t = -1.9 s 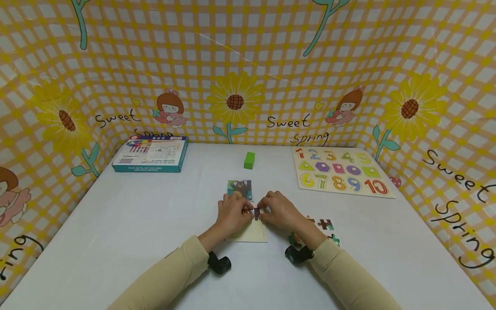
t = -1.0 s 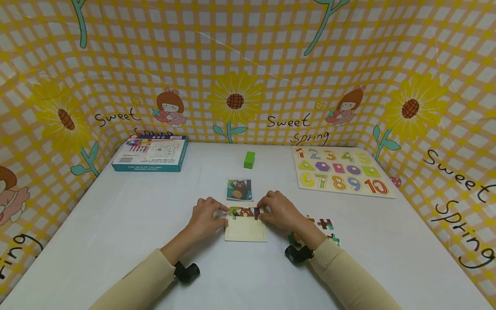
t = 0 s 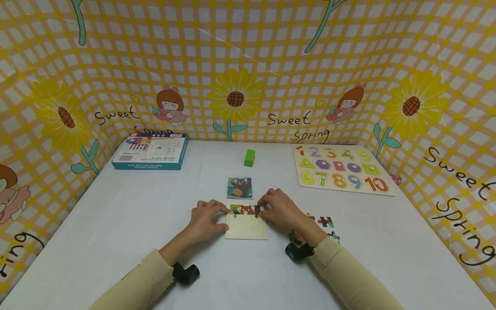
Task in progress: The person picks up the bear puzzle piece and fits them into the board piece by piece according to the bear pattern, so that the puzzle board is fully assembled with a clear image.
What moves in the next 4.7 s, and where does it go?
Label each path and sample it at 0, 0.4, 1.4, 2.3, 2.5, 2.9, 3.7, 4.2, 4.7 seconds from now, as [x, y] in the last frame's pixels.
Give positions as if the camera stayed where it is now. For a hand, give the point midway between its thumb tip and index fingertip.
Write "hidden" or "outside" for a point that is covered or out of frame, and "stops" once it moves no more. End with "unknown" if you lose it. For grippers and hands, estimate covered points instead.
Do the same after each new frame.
green edge puzzle piece: hidden hidden [291, 222] [291, 222] [291, 222] [291, 221] [256, 220] [240, 220] [236, 219]
right hand: [272, 209] [279, 207] [306, 220] [305, 222] [306, 222] [305, 220] [271, 215] [256, 217] [252, 217]

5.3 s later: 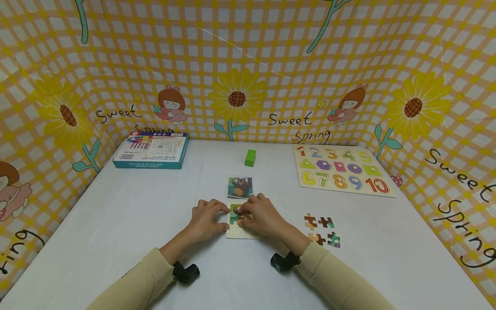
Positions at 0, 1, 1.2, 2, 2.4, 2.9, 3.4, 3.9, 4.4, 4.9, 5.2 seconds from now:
right hand: [252, 217] [252, 217] [252, 217] [252, 217] [252, 217] [256, 216] [285, 212] [315, 217] [325, 219] stops

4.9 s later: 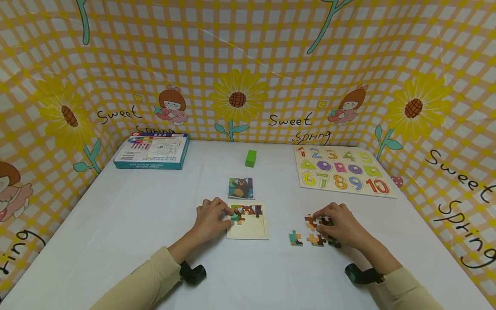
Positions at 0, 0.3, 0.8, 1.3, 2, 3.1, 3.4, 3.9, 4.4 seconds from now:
brown and orange bear body puzzle piece: [312, 220] [312, 221] [312, 220] [297, 219] [259, 220] [247, 220] stops
right hand: [327, 221] [327, 221] [327, 221] [313, 219] [276, 217] [265, 218] stops

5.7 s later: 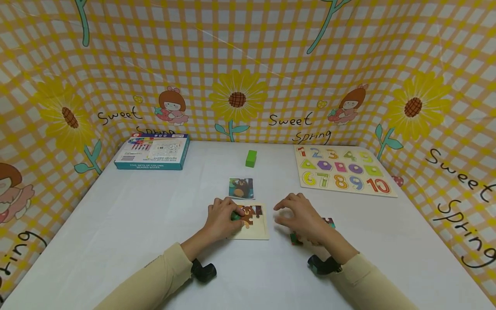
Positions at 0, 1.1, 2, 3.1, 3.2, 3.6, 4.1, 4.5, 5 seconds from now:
dark brown and teal edge puzzle piece: [329, 222] [328, 222] [327, 222] [267, 218] [263, 219] [258, 219] stops
right hand: [288, 215] [342, 221] [341, 221] [285, 218] [282, 218] [277, 218] stops

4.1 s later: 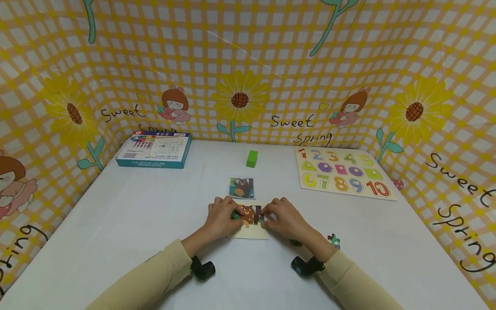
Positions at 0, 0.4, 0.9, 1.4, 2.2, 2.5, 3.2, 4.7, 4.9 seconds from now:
left hand: [255, 217] [256, 217] [265, 217] [267, 218] [267, 218] [266, 216] [244, 225] stops
right hand: [275, 219] [275, 219] [274, 219] [274, 219] [274, 219] [275, 219] [275, 219] [308, 235] [310, 239]

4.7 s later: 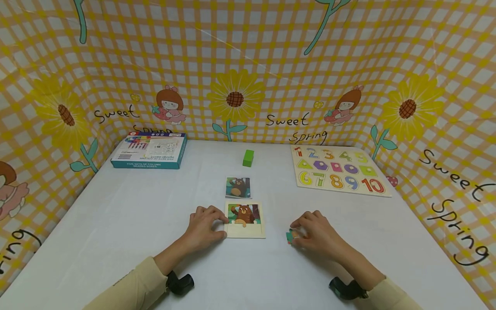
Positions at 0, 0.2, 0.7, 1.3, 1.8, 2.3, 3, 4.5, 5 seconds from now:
teal and orange corner puzzle piece: [292, 236] [293, 237] [293, 237] [293, 236] [280, 231] [252, 227] [235, 227] stops
right hand: [304, 233] [307, 237] [308, 238] [308, 238] [296, 232] [269, 228] [252, 227] stops

